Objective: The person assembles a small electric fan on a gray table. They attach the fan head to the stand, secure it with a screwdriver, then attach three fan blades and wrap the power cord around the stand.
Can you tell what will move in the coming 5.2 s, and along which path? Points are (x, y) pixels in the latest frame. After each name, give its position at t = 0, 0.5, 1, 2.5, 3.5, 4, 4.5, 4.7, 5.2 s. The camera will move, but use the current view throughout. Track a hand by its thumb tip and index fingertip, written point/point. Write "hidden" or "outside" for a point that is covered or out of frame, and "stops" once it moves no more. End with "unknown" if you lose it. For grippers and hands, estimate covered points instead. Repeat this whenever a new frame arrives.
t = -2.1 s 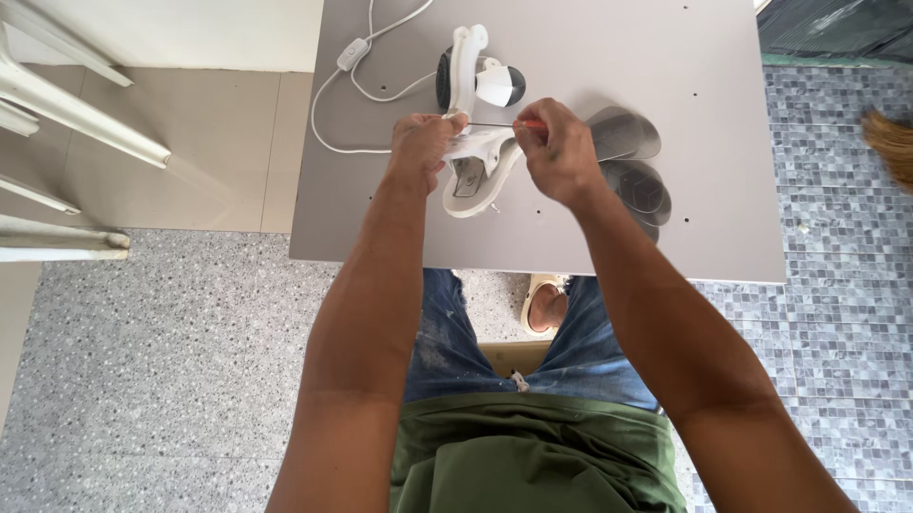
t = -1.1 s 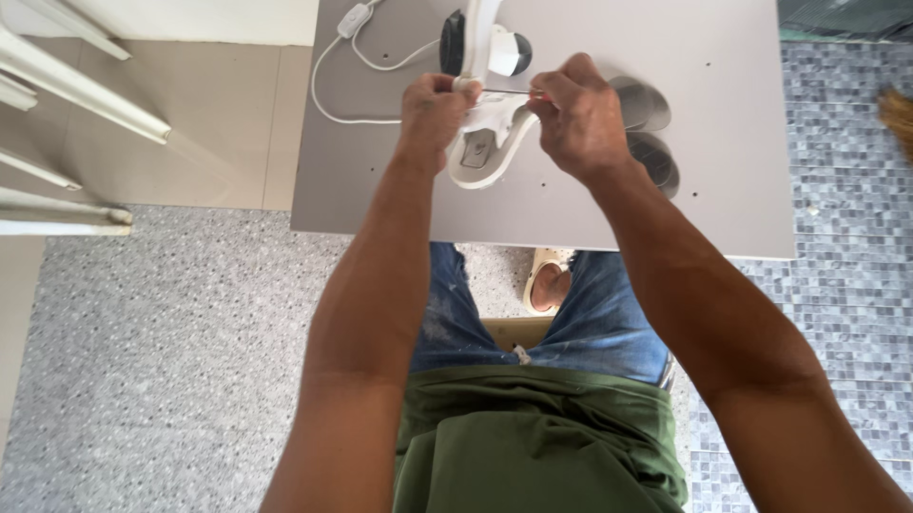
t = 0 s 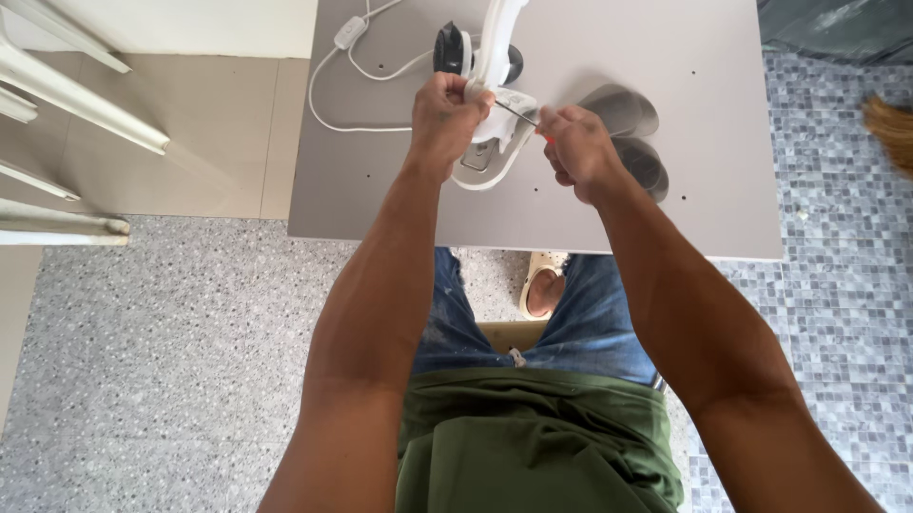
white fan stand with clip base: (491, 117) (491, 122) (492, 145) (489, 144) (492, 138) (492, 135) (518, 146) (520, 147) (525, 160)
orange-handled screwdriver: (535, 124) (536, 114) (548, 125) (552, 128) (545, 126) (577, 127) (610, 41) (614, 41) (602, 40)
left hand: (489, 100)/(475, 92) (487, 105)/(472, 98) (487, 138)/(494, 111) (488, 130)/(496, 113) (497, 114)/(503, 102) (495, 117)/(500, 94) (539, 125)/(536, 115) (539, 119)/(531, 115) (538, 118)/(523, 97)
right hand: (544, 112)/(538, 131) (544, 111)/(552, 126) (558, 129)/(559, 124) (559, 131)/(559, 136) (552, 131)/(546, 145) (562, 152)/(575, 160) (524, 107)/(573, 99) (528, 99)/(568, 102) (527, 85)/(568, 96)

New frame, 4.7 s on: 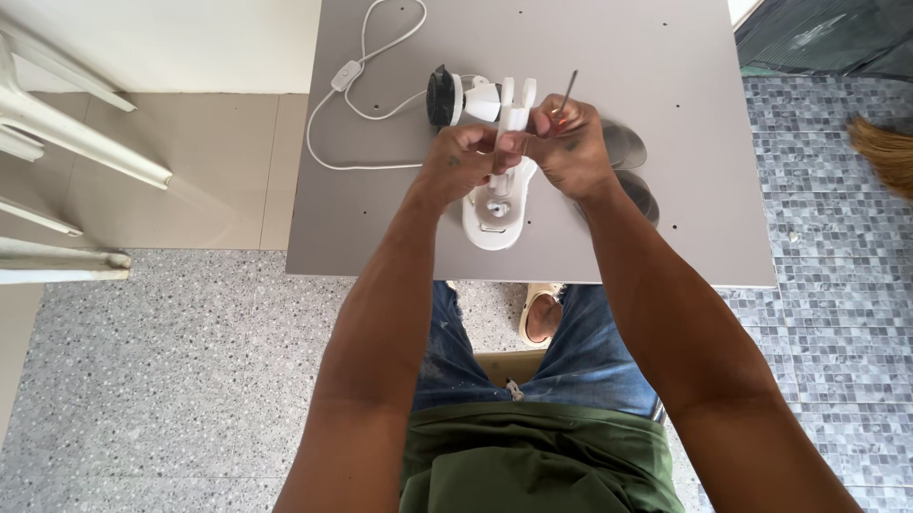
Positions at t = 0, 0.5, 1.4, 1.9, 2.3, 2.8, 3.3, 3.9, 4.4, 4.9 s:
white fan stand with clip base: (502, 180) (508, 190) (453, 171) (422, 153) (428, 153) (439, 164) (439, 164) (459, 181) (416, 166) (400, 142)
orange-handled screwdriver: (562, 105) (555, 98) (549, 106) (524, 185) stops
black and white fan head with cord: (469, 101) (469, 101) (469, 101) (469, 101) (469, 101) (469, 101) (474, 102) (546, 80) (570, 67) (559, 95)
left hand: (519, 152)/(512, 147) (519, 150)/(504, 131) (455, 107)/(435, 76) (392, 83)/(378, 73) (403, 86)/(384, 73) (428, 88)/(412, 82) (428, 88)/(416, 82) (481, 107)/(467, 85) (493, 125)/(491, 92) (477, 134)/(487, 100)
right hand: (506, 135)/(544, 137) (505, 121)/(545, 131) (559, 114)/(544, 137) (532, 197)/(539, 190) (497, 199)/(502, 186) (490, 147)/(494, 99) (491, 147)/(499, 106) (585, 87)/(565, 86) (591, 80)/(580, 58) (592, 66)/(562, 84)

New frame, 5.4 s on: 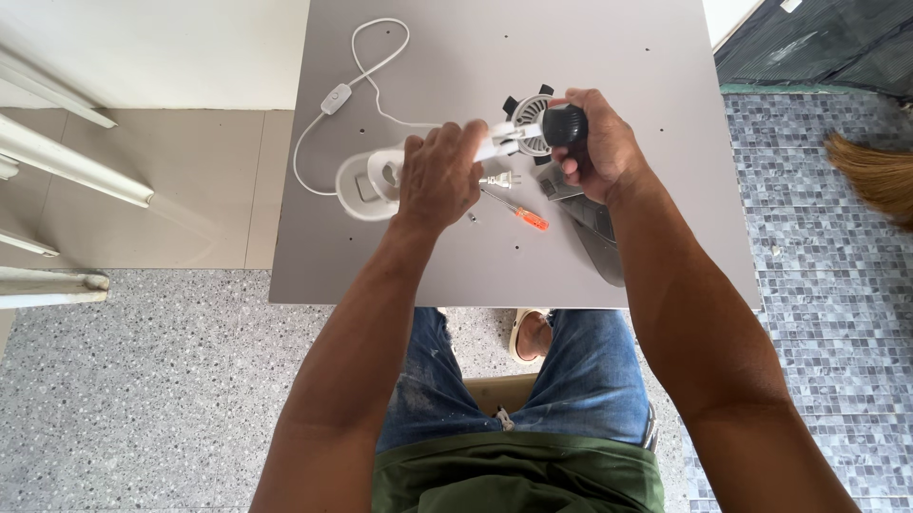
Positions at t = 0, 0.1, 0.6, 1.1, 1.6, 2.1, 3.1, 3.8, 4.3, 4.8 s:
white fan stand with clip base: (391, 174) (389, 186) (426, 201) (403, 212) (371, 171) (376, 199) (422, 250) (430, 245) (418, 249) (425, 251)
black and white fan head with cord: (549, 127) (547, 127) (539, 118) (540, 136) (537, 145) (536, 148) (527, 155) (481, 132) (447, 133) (452, 137)
left hand: (473, 167)/(479, 137) (474, 156)/(470, 126) (445, 122)/(445, 124) (460, 122)/(442, 133) (499, 164)/(476, 134) (494, 162)/(489, 133) (498, 147)/(483, 161) (457, 134)/(456, 162) (418, 136)/(427, 160) (423, 143)/(435, 163)
right hand: (577, 93)/(548, 112) (578, 95)/(546, 113) (553, 104)/(538, 94) (515, 143)/(529, 115) (520, 169)/(529, 135) (520, 149)/(528, 127) (509, 144)/(516, 134) (486, 147)/(504, 106) (529, 167)/(526, 163) (482, 219)/(483, 218)

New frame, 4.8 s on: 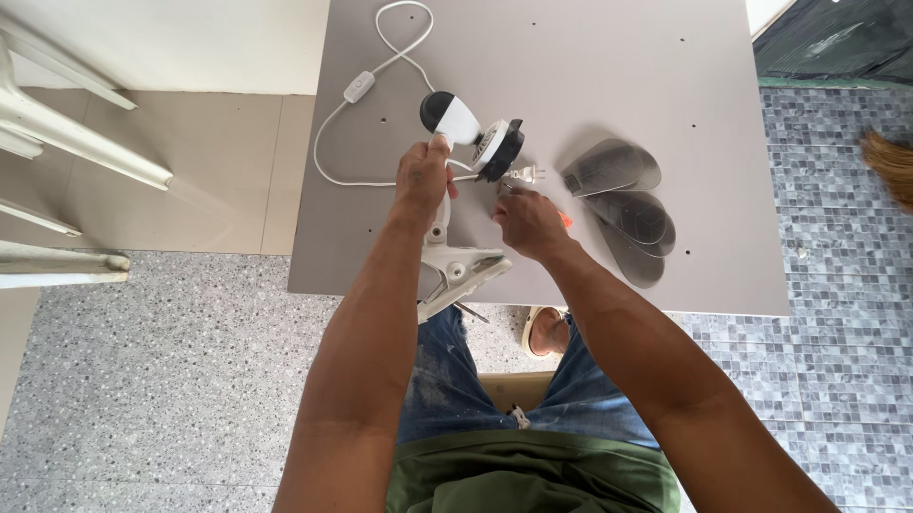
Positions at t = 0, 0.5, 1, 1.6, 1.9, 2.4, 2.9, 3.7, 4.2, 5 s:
white fan stand with clip base: (439, 249) (442, 248) (444, 247) (448, 250) (451, 253) (450, 253) (447, 255) (452, 253) stops
black and white fan head with cord: (471, 133) (470, 132) (468, 130) (472, 132) (469, 135) (459, 127) (464, 135) (468, 127) (469, 137) (491, 154)
small metal bolt: hidden hidden hidden (534, 158) (490, 129) hidden hidden hidden hidden hidden
left hand: (440, 138)/(451, 159) (439, 137)/(451, 158) (436, 137)/(449, 154) (440, 140)/(452, 159) (444, 142)/(456, 159) (443, 143)/(459, 158) (443, 148)/(457, 166) (447, 149)/(469, 161) (451, 157)/(470, 171) (457, 148)/(473, 158)
right hand: (497, 217)/(499, 216) (530, 185)/(531, 182) (497, 180)/(504, 183) (538, 155)/(537, 163) (500, 133)/(498, 115) (452, 143)/(459, 148) (467, 161)/(466, 157) (465, 150)/(459, 150) (467, 161)/(460, 161) (471, 153)/(471, 153)

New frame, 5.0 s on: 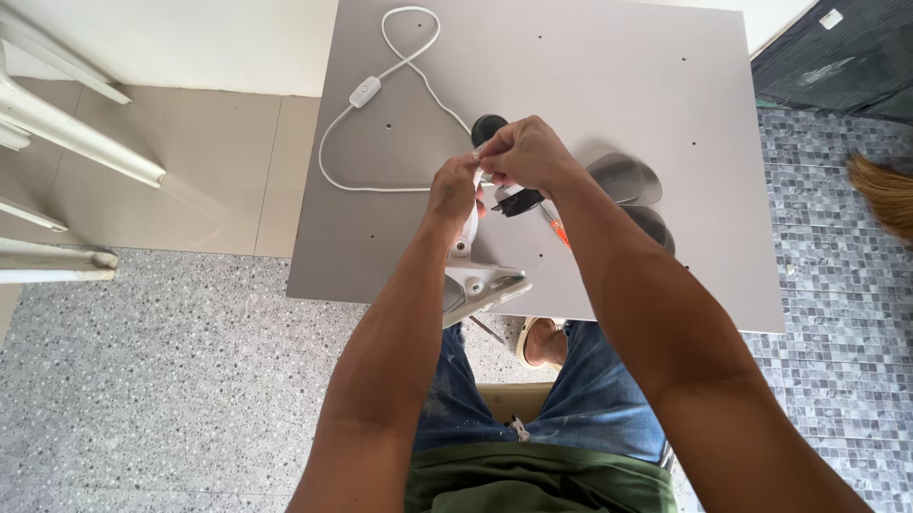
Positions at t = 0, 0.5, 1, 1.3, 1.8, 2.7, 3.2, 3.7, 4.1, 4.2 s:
white fan stand with clip base: (462, 262) (451, 249) (414, 228) (413, 226) (414, 238) (415, 234) (417, 226) (423, 227) stops
black and white fan head with cord: (502, 161) (537, 145) (564, 167) (568, 169) (564, 163) (556, 177) (571, 163) stops
small metal bolt: hidden hidden (542, 184) hidden hidden (577, 119) (582, 165) (564, 184) (546, 189) (545, 187)
left hand: (468, 155)/(483, 165) (518, 153)/(507, 134) (533, 181)/(523, 155) (533, 188)/(524, 161) (522, 204)/(508, 170) (537, 201)/(513, 177) (535, 190)/(515, 169) (532, 194)/(533, 157) (524, 196)/(521, 165) (523, 199)/(524, 166)
right hand: (483, 160)/(482, 160) (531, 165)/(529, 162) (544, 188)/(541, 189) (545, 196)/(542, 197) (538, 204)/(535, 201) (579, 130)/(579, 133) (594, 177)/(595, 174) (571, 193)/(573, 191) (551, 197)/(552, 194) (550, 197)/(552, 192)

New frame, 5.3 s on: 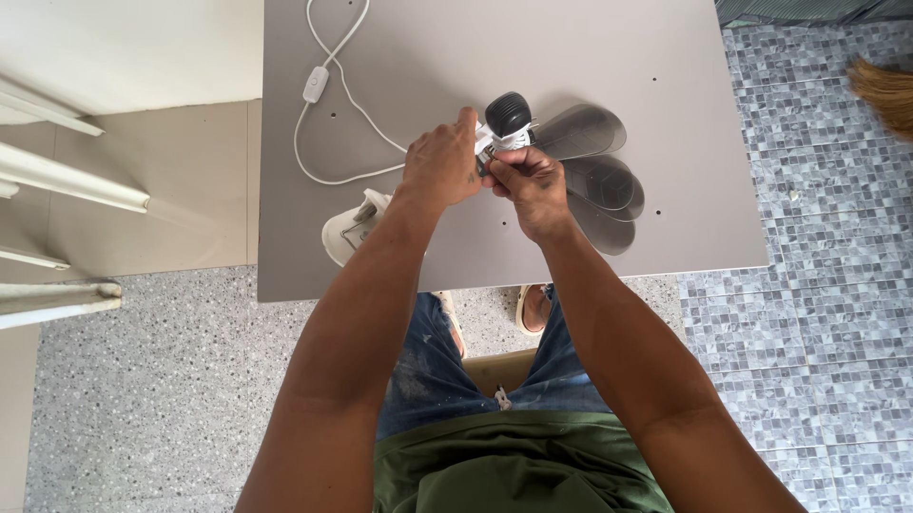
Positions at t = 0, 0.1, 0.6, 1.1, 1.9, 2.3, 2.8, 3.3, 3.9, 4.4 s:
orange-handled screwdriver: (529, 185) (529, 185) (529, 185) (529, 185) (529, 185) hidden hidden hidden hidden (539, 159)
left hand: (474, 177)/(464, 132) (470, 171)/(467, 132) (467, 190)/(471, 147) (472, 167)/(459, 137) (477, 180)/(472, 146) (483, 194)/(465, 139) (481, 196)/(472, 153) (471, 194)/(464, 151) (474, 196)/(460, 177) (482, 199)/(468, 178)
right hand: (495, 163)/(496, 159) (494, 163)/(493, 160) (490, 174)/(491, 160) (483, 168)/(484, 169) (496, 154)/(474, 151) (501, 151)/(473, 158) (499, 151)/(474, 152) (492, 168)/(483, 159) (516, 190)/(550, 163) (548, 163)/(561, 163)

